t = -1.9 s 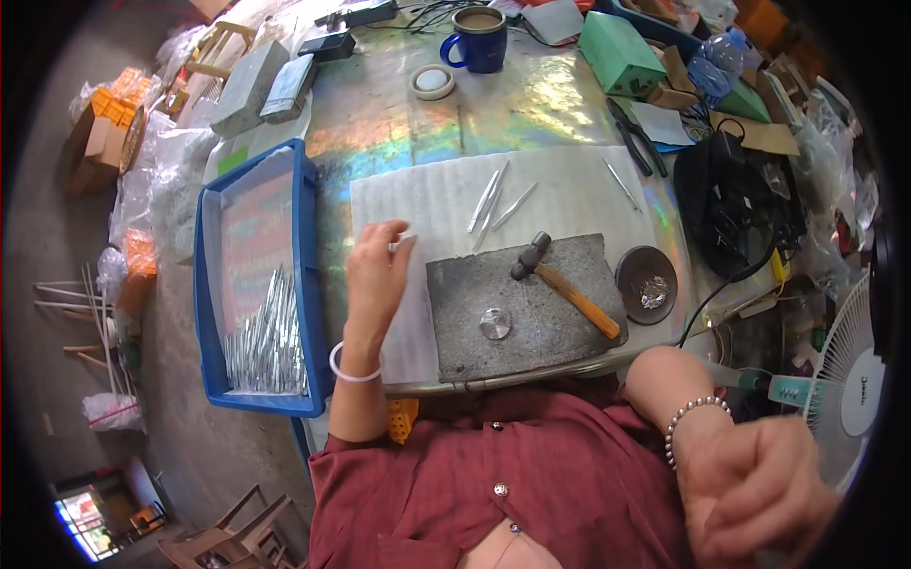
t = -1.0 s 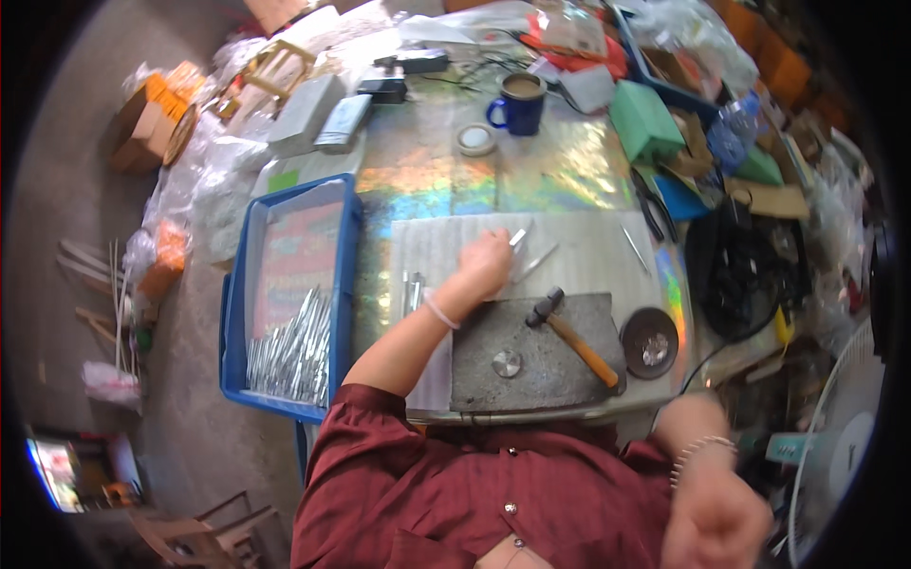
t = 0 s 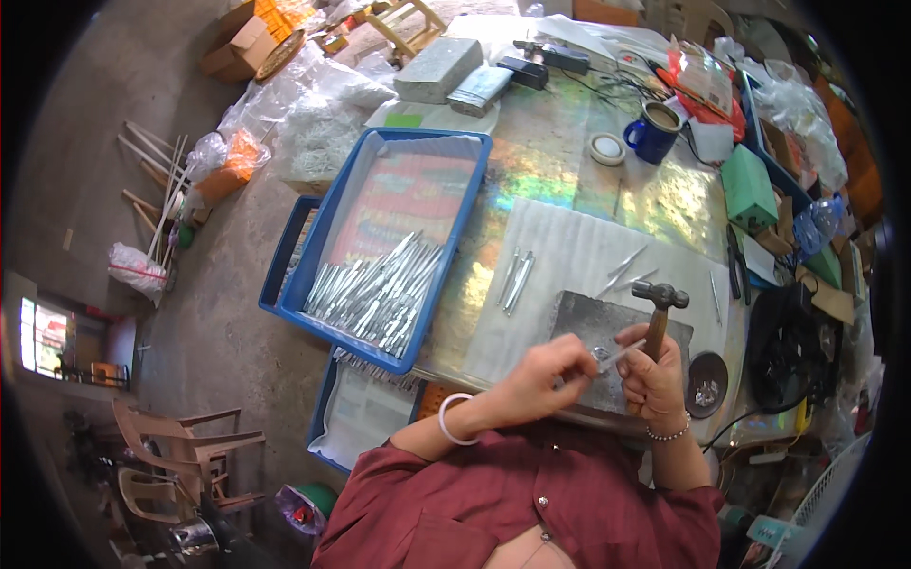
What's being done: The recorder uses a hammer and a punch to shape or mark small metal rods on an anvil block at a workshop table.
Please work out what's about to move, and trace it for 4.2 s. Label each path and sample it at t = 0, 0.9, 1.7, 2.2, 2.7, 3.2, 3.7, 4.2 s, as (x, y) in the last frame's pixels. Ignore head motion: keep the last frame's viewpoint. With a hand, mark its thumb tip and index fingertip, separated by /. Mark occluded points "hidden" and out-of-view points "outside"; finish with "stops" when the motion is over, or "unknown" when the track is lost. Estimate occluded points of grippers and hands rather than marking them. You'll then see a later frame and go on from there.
ball-peen hammer with wooden handle: (656, 327) (743, 364) (670, 371) (679, 368) (637, 369) (624, 378) (590, 385) (583, 362)
slim silver metal rod: (612, 360) (530, 370) (516, 359) (532, 349) (559, 358) (563, 368) (554, 368) (533, 349)
left hand: (582, 377)/(588, 368) (553, 376)/(557, 366) (544, 374)/(548, 369) (558, 360)/(559, 358) (573, 363)/(582, 364) (569, 363)/(582, 367) (566, 363)/(578, 368) (550, 353)/(559, 351)
right hand: (627, 353)/(626, 340) (731, 365)/(731, 362) (685, 387)/(691, 387) (681, 384)/(682, 380) (626, 385)/(625, 383) (605, 385)/(604, 384) (590, 389)/(604, 372) (593, 379)/(608, 348)

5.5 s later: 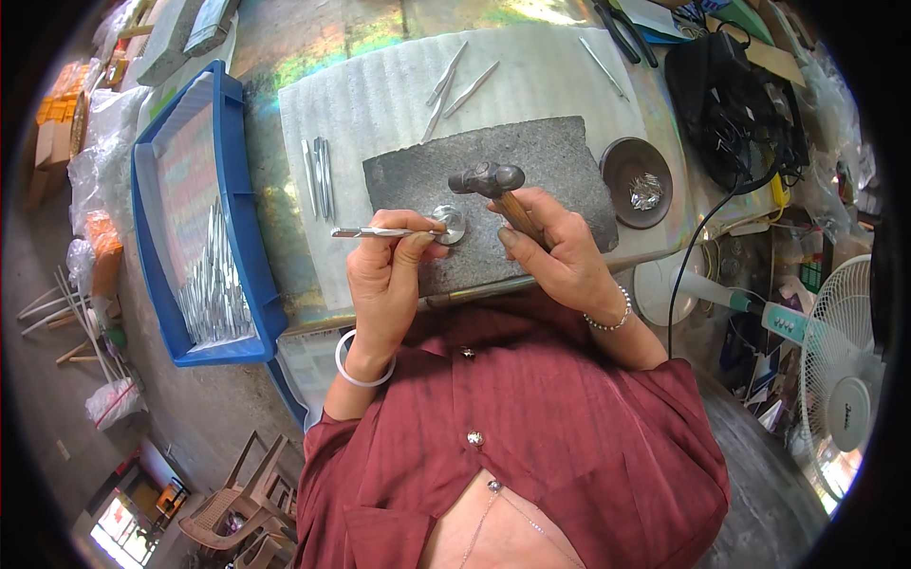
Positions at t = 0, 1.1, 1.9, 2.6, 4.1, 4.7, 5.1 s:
ball-peen hammer with wooden handle: (512, 211) (465, 268) (510, 221) (508, 288) (512, 183) (516, 192) (516, 192)
slim silver metal rod: (387, 232) hidden (464, 243) (455, 243) (341, 226) (350, 248) (362, 232)
slim silver metal rod: (604, 68) (604, 68) (604, 68) (604, 68) (604, 68) (592, 45) (584, 30)
left hand: (422, 232)/(429, 225) (451, 262)/(459, 236) (447, 248)/(457, 236) (444, 244)/(456, 236) (345, 226)/(380, 233) (360, 255)/(381, 239) (381, 250)/(391, 222)
right hand: (508, 234)/(498, 204) (465, 297)/(457, 250) (527, 251)/(509, 196) (567, 313)/(536, 253) (551, 211)/(534, 171) (601, 52)/(600, 41) (600, 52)/(598, 44)

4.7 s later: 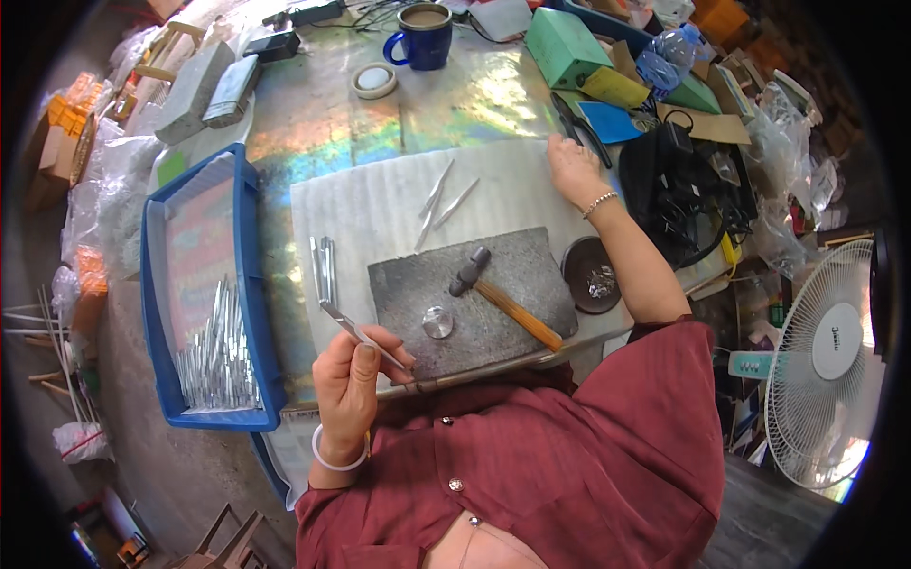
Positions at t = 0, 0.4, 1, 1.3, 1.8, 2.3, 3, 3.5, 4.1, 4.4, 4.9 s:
slim silver metal rod: (364, 339) (372, 329) (423, 343) (427, 354) (431, 366) (440, 391) (452, 386) (382, 348) (444, 374) (430, 378) (418, 376)
slim silver metal rod: (549, 156) (547, 142) (445, 340) (440, 349) (438, 344) (450, 381) (464, 372) (553, 145) (570, 189) stops
left hand: (374, 345)/(388, 333) (389, 341)/(395, 320) (425, 359)/(425, 347) (428, 366)/(428, 353) (439, 374)/(440, 368) (445, 354)/(442, 360) (464, 354)/(456, 357) (350, 336)/(349, 321) (443, 391)/(440, 380) (435, 395)/(435, 387) (426, 389)/(431, 377)
right hand: (561, 158)/(560, 147) (560, 161)/(558, 153) (449, 348)/(444, 335) (439, 357)/(443, 342) (441, 355)/(446, 346) (440, 320)/(455, 331) (461, 315)/(471, 326) (551, 158)/(555, 142) (443, 367)/(437, 363) (423, 360)/(424, 361) (406, 355)/(407, 362)

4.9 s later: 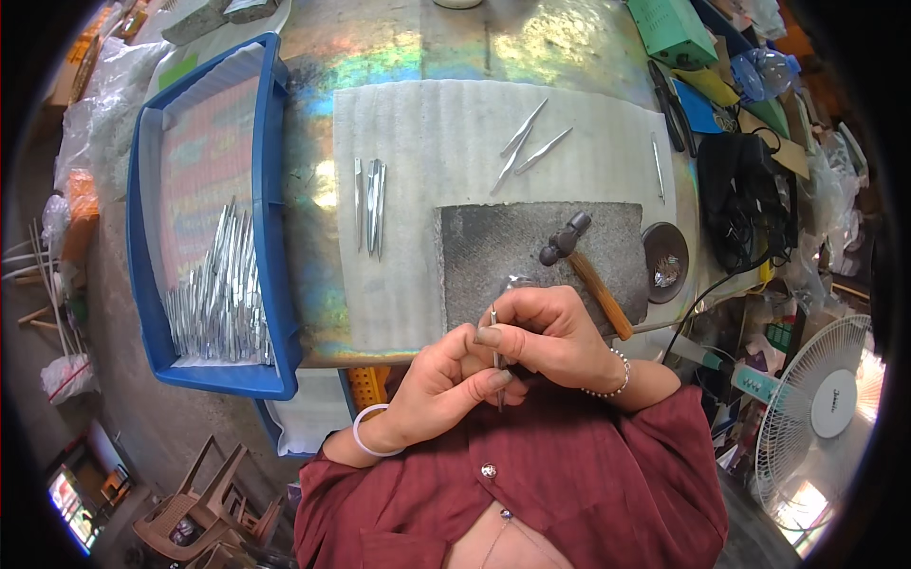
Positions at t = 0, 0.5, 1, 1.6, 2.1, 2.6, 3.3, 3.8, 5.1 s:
blue mug with steel rim: outside outside outside outside outside outside outside (744, 416) (688, 502)
slim silver metal rod: (497, 358) (486, 356) (487, 325) (355, 210) (366, 207) stops
left hand: (500, 373)/(504, 357) (488, 370)/(496, 350) (447, 346)/(453, 326) (356, 178)/(346, 172) (384, 66)/(379, 65) outside outside (671, 503)/(596, 512) outside
right hand: (491, 334)/(487, 341) (476, 328)/(473, 334) (508, 330)/(495, 315) (528, 377)/(523, 362) (510, 373)/(506, 359) (512, 375)/(501, 364) (509, 368)/(498, 359) (484, 366)/(462, 331) (529, 361)/(521, 346)

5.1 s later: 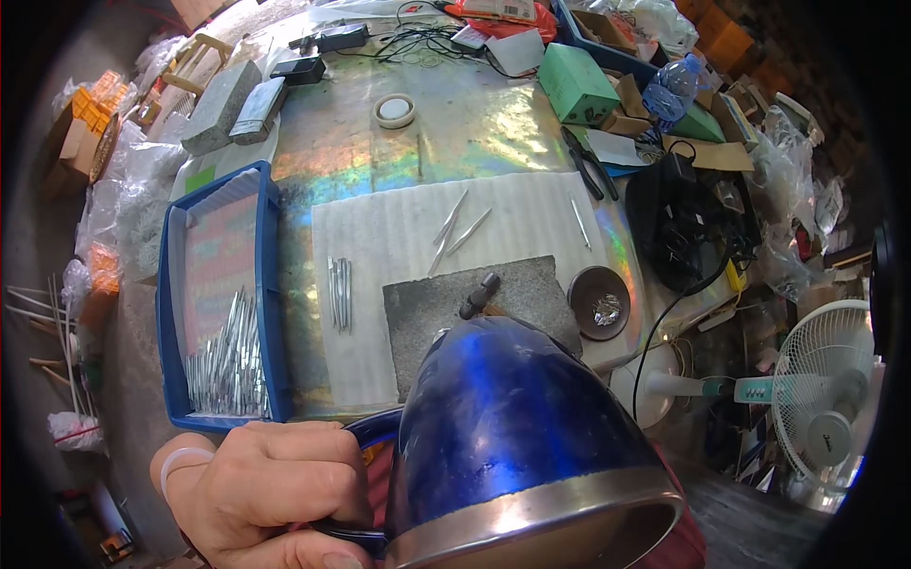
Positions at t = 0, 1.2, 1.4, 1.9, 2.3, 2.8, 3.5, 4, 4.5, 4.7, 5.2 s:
blue mug with steel rim: (524, 448) (471, 459) (478, 461) (476, 459) (475, 457) (462, 413) (452, 90) (461, 71) stops
left hand: (369, 556)/(381, 507) (325, 537)/(318, 506) (327, 540)/(353, 496) (332, 556)/(350, 508) outside/(321, 524) (302, 471)/(333, 454) (407, 85)/(406, 114) (436, 71)/(440, 89) (410, 88)/(406, 96) (423, 169)/(419, 170) (450, 213)/(436, 210)
right hand: (465, 398)/(456, 386) (466, 386)/(471, 377) (465, 399)/(458, 375) (465, 403)/(455, 373) (465, 405)/(455, 373) (467, 417)/(460, 394) (453, 423)/(454, 414) (463, 416)/(457, 406) (454, 412)/(452, 404) (481, 381)/(480, 361) (501, 338)/(506, 307)

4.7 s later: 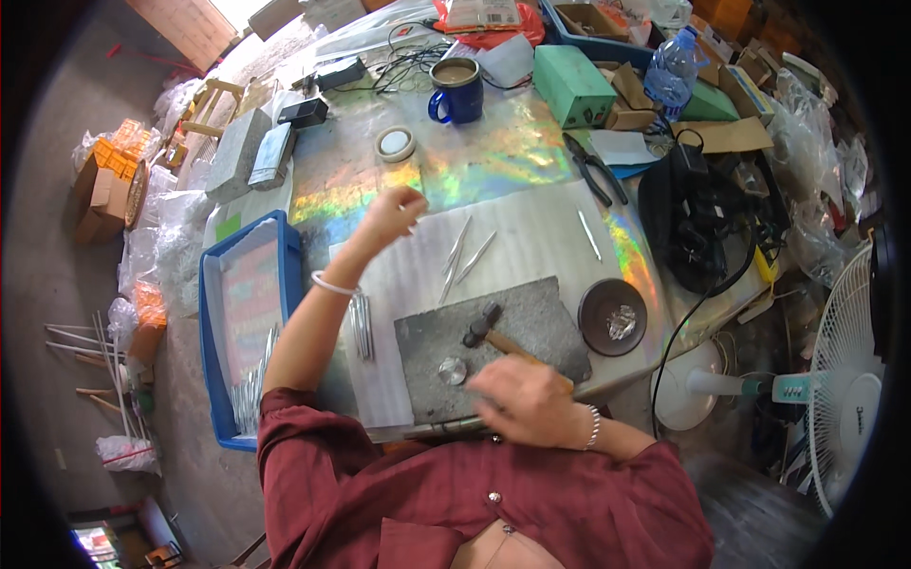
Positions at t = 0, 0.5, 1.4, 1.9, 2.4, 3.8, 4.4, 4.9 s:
ball-peen hammer with wooden handle: (507, 344) (498, 338) (651, 301) (613, 289) (647, 282) (498, 382) (497, 383) (518, 368)
slim silver metal rod: (458, 245) (459, 238) (403, 242) (370, 393) (400, 405) (428, 385) (420, 390) (407, 390)
left hand: (426, 201)/(424, 201) (460, 240)/(447, 238) (376, 251)/(379, 256) (365, 403)/(359, 394) (405, 408)/(409, 402) (434, 394)/(452, 393) (443, 399)/(452, 395) (400, 392)/(417, 396)
right hand: (482, 410)/(478, 393) (512, 363)/(511, 334) (640, 313)/(642, 305) (619, 309)/(626, 304) (635, 298)/(642, 297) (479, 416)/(473, 404) (479, 410)/(479, 403) (578, 370)/(469, 367)

